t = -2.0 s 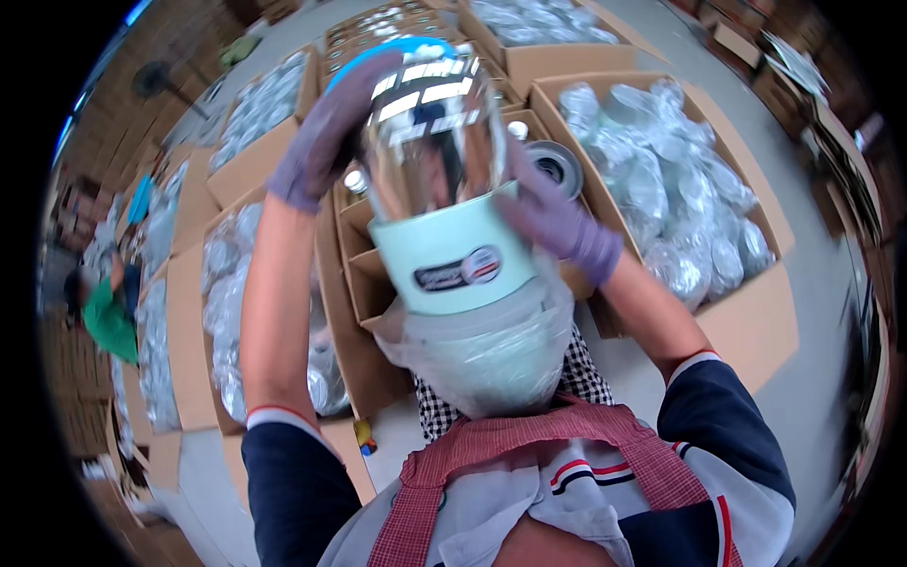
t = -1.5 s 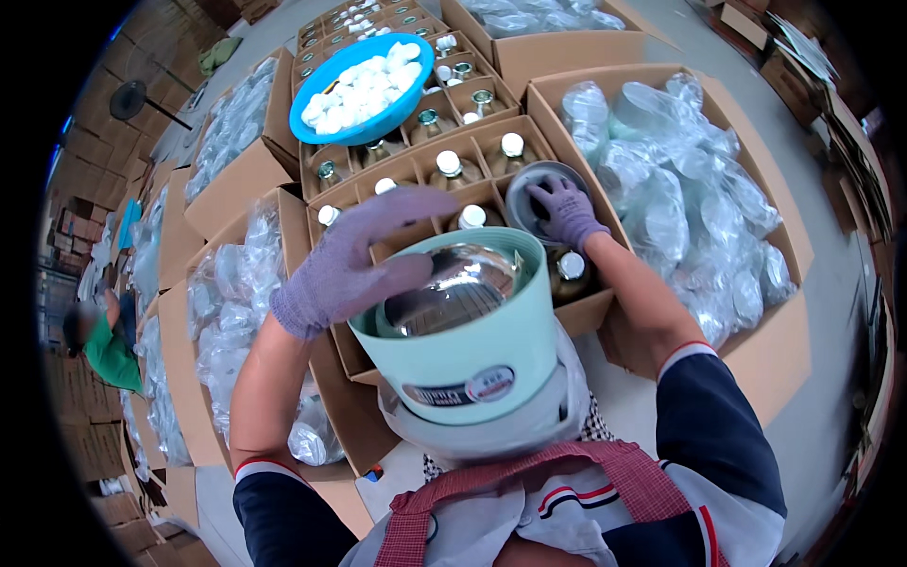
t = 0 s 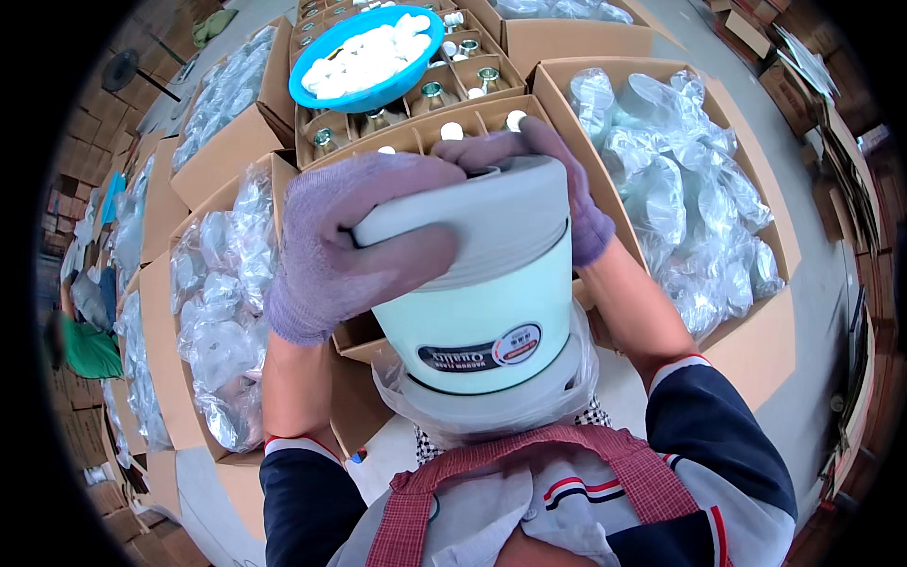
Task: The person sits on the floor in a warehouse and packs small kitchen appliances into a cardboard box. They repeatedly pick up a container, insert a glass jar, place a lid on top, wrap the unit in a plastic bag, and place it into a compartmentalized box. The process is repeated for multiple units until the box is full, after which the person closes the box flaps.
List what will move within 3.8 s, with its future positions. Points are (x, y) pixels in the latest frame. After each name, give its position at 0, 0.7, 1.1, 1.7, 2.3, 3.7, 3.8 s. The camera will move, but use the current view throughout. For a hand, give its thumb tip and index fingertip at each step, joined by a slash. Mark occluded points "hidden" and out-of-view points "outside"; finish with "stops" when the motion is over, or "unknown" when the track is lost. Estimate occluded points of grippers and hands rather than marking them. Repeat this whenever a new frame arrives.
mint green thermos shell: (479, 326) (480, 312) (471, 328) (473, 326) (549, 461) (374, 336) (365, 339)
round grey lid: (468, 220) (455, 217) (450, 222) (460, 212) (599, 305) hidden hidden
clear plastic bag: (486, 408) (486, 408) (486, 408) (486, 408) (486, 408) (412, 345) (402, 345)
left hand: (443, 255)/(447, 187) (236, 179)/(381, 143) (378, 195)/(395, 159) (319, 174)/(339, 145) (599, 390)/(607, 367) (208, 359)/(214, 341) (201, 382)/(204, 362)
right hand: (538, 131)/(474, 159) (631, 77)/(555, 59) (598, 206)/(481, 165) (619, 56)/(494, 82) (618, 308)/(566, 257) (462, 361)/(429, 324) (439, 363)/(407, 326)

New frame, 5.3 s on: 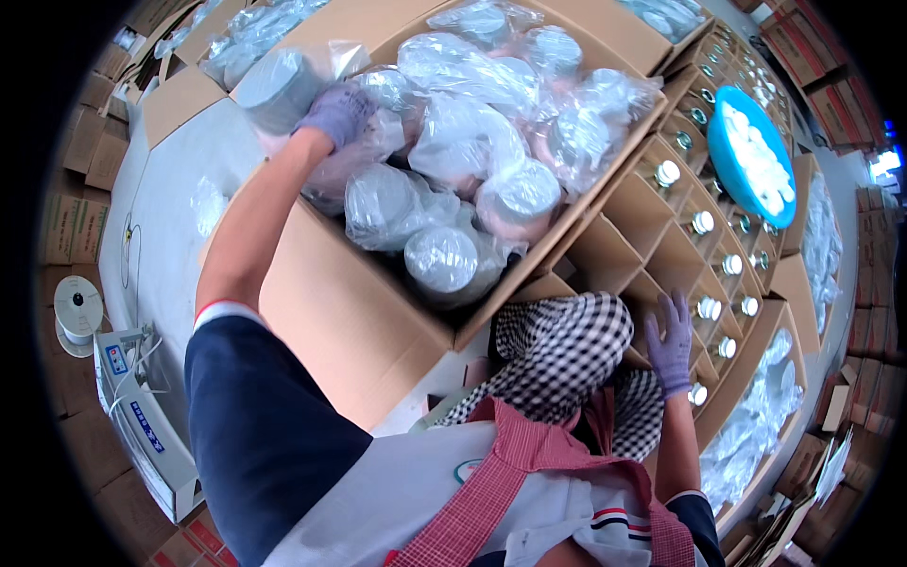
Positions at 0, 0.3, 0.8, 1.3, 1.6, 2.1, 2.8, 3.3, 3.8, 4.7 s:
pink thermos shell: (319, 135) (353, 96) (665, 506) (710, 469) (726, 451) (737, 384) (726, 409) (670, 426) (703, 417) (711, 440)
round grey lid: hidden hidden (749, 420) (751, 398) (762, 408) (768, 345) (734, 320) (722, 321) (712, 321) (775, 401)
silver glass liner: hidden hidden hidden (677, 192) (677, 192) (677, 192) (781, 241) (798, 361) (740, 398) hidden
clear plastic bag: (323, 130) (342, 90) (625, 510) (621, 459) stops
left hand: (363, 128)/(361, 119) (290, 39)/outside (692, 380)/(709, 341) (767, 363)/(766, 359) (751, 440)/(791, 404) (776, 351)/(796, 334) (787, 236)/(815, 234) (850, 348)/(858, 312) (769, 389)/(787, 367) (775, 428)/(784, 379)
right hand: (649, 323)/(665, 298) (683, 436)/(705, 419) (746, 489)/(780, 457) (787, 399)/(764, 381) (793, 401)/(772, 366) (785, 350)/(785, 326) (772, 308)/(757, 293) (768, 406)/(797, 363) (689, 311)/(710, 291) (800, 406)/(800, 370)

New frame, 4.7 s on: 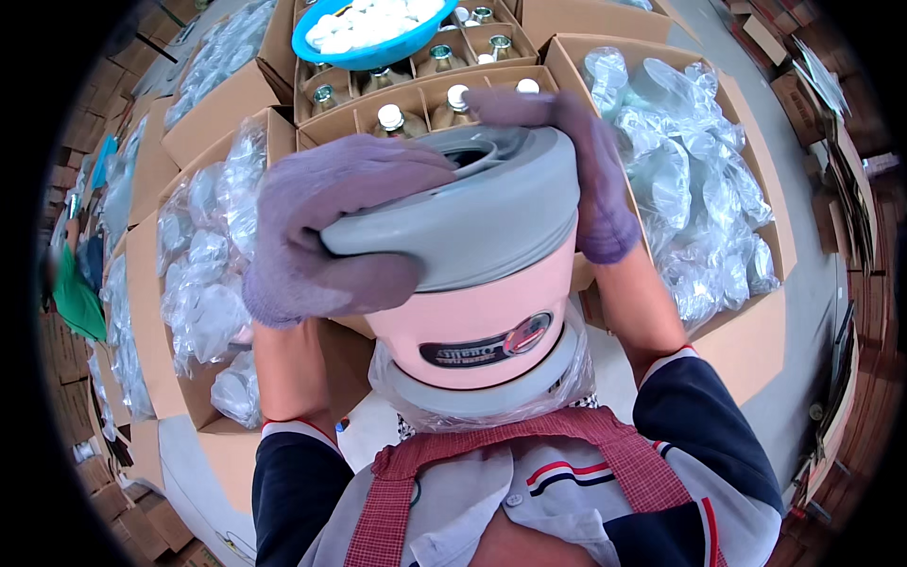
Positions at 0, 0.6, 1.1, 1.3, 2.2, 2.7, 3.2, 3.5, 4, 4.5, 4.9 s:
pink thermos shell: (479, 326) (511, 380) (507, 380) (465, 374) outside (417, 333) (837, 353) (788, 318) (793, 332) (749, 326) (788, 291)
round grey lid: (453, 206) (516, 259) (520, 246) (439, 246) (393, 401) hidden hidden hidden hidden hidden hidden
clear plastic bag: (482, 397) (482, 397) (482, 397) (482, 397) (464, 426) (399, 299) (822, 340) (777, 320) (782, 339) (724, 324) (763, 267)
mint green thermos shell: hidden hidden hidden hidden hidden hidden hidden hidden hidden (636, 72) (409, 101)
clear plastic bag: hidden hidden hidden hidden hidden hidden hidden hidden hidden (667, 99) (455, 96)
left hand: (410, 283)/(425, 174) (509, 320)/(512, 246) (527, 297)/(518, 231) (358, 253)/(385, 192) (296, 492)/(325, 396) (253, 186)/(273, 179) (734, 225)/(738, 209) (746, 237)/(742, 233) (690, 255)/(692, 240) (570, 92)/(573, 66) (341, 212)/(330, 170)
right hand: (556, 122)/(503, 95) (588, 180)/(540, 208) (613, 161)/(538, 218) (652, 214)/(502, 153) (436, 361)/(421, 288) (488, 355)/(484, 327) (802, 337)/(816, 337) (760, 304)/(766, 307) (760, 304)/(766, 304) (729, 325)/(737, 320) (756, 271)/(752, 268)

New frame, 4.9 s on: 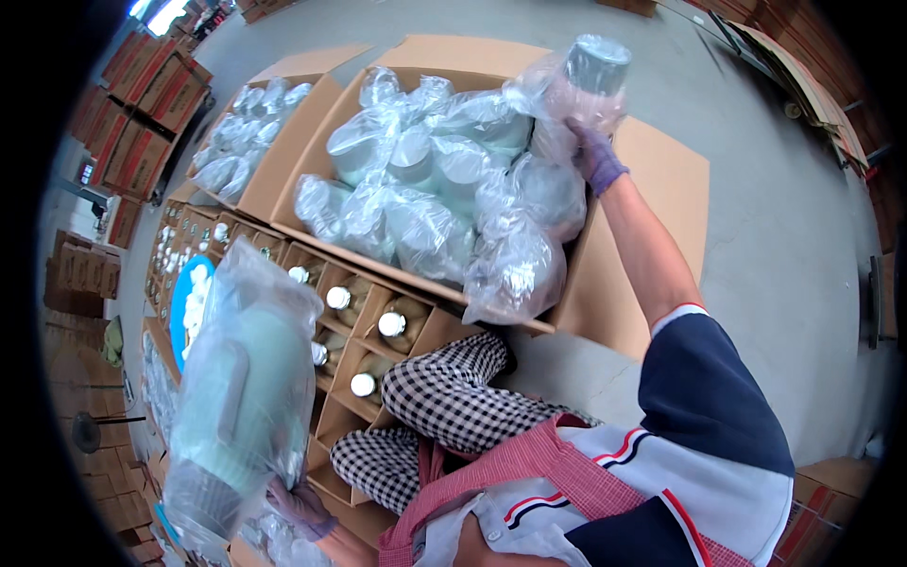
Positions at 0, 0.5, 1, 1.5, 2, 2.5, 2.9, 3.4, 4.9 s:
pink thermos shell: (584, 96) (571, 159) hidden hidden hidden hidden hidden hidden hidden
mint green thermos shell: (244, 397) (321, 399) (381, 429) (367, 420) (356, 433) (349, 430) (349, 430) (361, 445) (294, 458)
round grey lid: hidden hidden (279, 411) (274, 417) (249, 423) (308, 317) (301, 324) (288, 339) (203, 390)
silver glass liner: hidden hidden (276, 380) (276, 380) (276, 380) (276, 378) (182, 404) (275, 430) (268, 429)
clear plastic bag: (244, 383) (311, 403) (396, 462) (361, 481) stops
left hand: (269, 477)/(255, 460) (335, 472)/(310, 462) (364, 520)/(347, 500) (260, 461)/(249, 441) (221, 448)/(213, 423) (274, 371)/(254, 363) (223, 461)/(177, 431) (288, 454)/(268, 400) (199, 405)/(186, 387)
right hand: (552, 125)/(555, 121) (222, 268)/(225, 283) (256, 402)/(264, 384) (258, 349)/(270, 364) (226, 380)/(239, 376) (289, 278)/(292, 267) (212, 362)/(199, 335) (279, 353)/(280, 335) (219, 334)/(196, 313)

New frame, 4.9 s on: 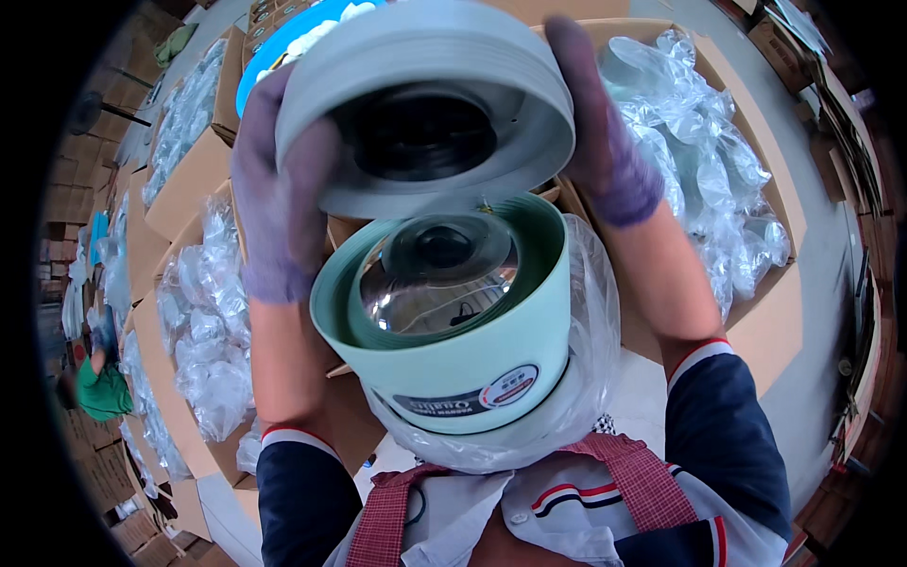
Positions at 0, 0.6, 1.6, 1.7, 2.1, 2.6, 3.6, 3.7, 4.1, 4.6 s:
mint green thermos shell: (461, 354) (445, 380) (464, 369) (452, 395) (449, 403) (389, 510) (210, 446) (218, 464) (250, 445) (237, 453)
round grey lid: (428, 111) (390, 289) (437, 272) (386, 314) (409, 291) (285, 448) hidden hidden hidden hidden
clear plastic bag: (524, 425) (524, 425) (524, 425) (524, 425) (524, 425) (481, 453) (210, 444) (219, 463) (251, 445) (237, 453)
left hand: (326, 121)/(321, 71) (285, 329)/(343, 244) (275, 238)/(323, 194) (297, 220)/(329, 189) (319, 240)/(349, 177) (346, 456)/(290, 343) (193, 525)/(181, 516) (203, 486)/(177, 473) (250, 441)/(228, 432) (239, 343)/(225, 336)
right hand: (527, 85)/(521, 24) (564, 154)/(448, 140) (520, 90)/(427, 163) (663, 151)/(425, 201) (581, 70)/(425, 157) (566, 390)/(566, 297) (241, 436)/(233, 418) (249, 433)/(243, 415) (239, 396)/(212, 371) (275, 361)/(257, 327)

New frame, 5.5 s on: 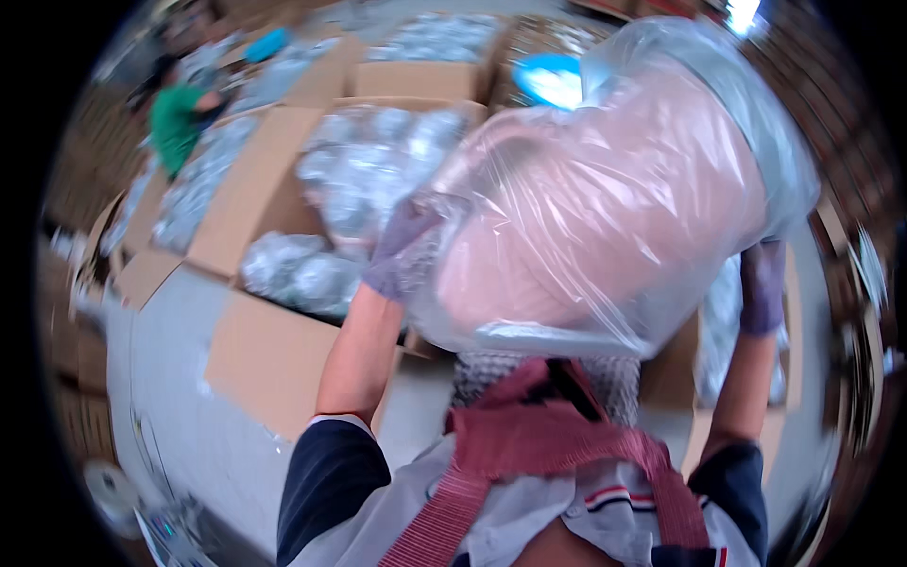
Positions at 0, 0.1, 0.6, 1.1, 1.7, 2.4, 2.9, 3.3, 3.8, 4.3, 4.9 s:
pink thermos shell: (609, 206) (663, 304) (637, 327) (662, 332) (694, 333) (663, 314) (655, 297) (655, 297) (655, 297) (649, 295) (675, 249)
round grey lid: (737, 113) (740, 197) (689, 248) (715, 268) (714, 249) (712, 227) (698, 196) (673, 254) (681, 256) (691, 258) (693, 176)
silver glass liner: hidden hidden (635, 199) (635, 199) (635, 199) (635, 199) (637, 199) (639, 199) (764, 174) (720, 234) hidden
clear plastic bag: (595, 220) (645, 345) (623, 369) (648, 336) stops
left hand: (449, 216)/(458, 198) (518, 215)/(535, 195) (617, 233)/(627, 218) (708, 242)/(724, 230) (725, 232)/(738, 217) (709, 200)/(714, 178) (691, 158)/(692, 150) (628, 206)/(628, 186) (737, 141)/(758, 110) (661, 242)/(684, 229) (663, 149)/(669, 151)
right hand: (738, 236)/(747, 192) (760, 269)/(760, 222) (714, 250)/(704, 236) (775, 256)/(734, 276) (764, 235)/(739, 235) (764, 224)/(729, 223) (744, 200)/(721, 194) (703, 257)/(698, 257) (761, 186)/(728, 158) (680, 241)/(681, 230) (763, 208)/(738, 189)

